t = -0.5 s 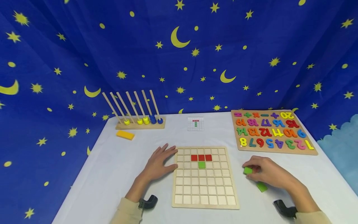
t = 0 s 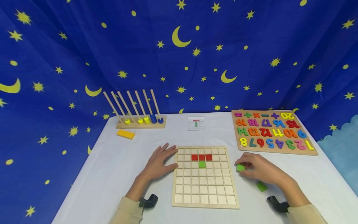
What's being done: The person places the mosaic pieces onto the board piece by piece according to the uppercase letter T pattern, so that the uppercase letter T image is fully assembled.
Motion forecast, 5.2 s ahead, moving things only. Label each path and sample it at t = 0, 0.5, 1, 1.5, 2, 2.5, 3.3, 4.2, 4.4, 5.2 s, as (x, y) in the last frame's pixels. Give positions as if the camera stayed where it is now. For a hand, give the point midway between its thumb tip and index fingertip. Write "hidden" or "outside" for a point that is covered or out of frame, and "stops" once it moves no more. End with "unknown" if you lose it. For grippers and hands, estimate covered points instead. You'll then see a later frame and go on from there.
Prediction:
green square mosaic tile: (241, 168) (232, 167) (222, 166) (212, 168) (203, 170) stops
right hand: (236, 170) (228, 169) (218, 169) (208, 171) (199, 174) (198, 175) (212, 172) (239, 176) (243, 177) (259, 186)

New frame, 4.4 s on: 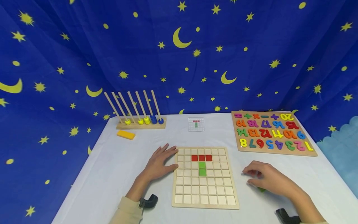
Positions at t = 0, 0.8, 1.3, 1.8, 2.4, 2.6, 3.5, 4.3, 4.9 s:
green square mosaic tile: (262, 189) (261, 186) (263, 178) (265, 176) (267, 175) (266, 174) (244, 165) (224, 167) (210, 171)
right hand: (243, 178) (259, 186) (263, 183) (261, 178) (262, 176) (261, 177) (241, 168) (220, 170) (207, 174)

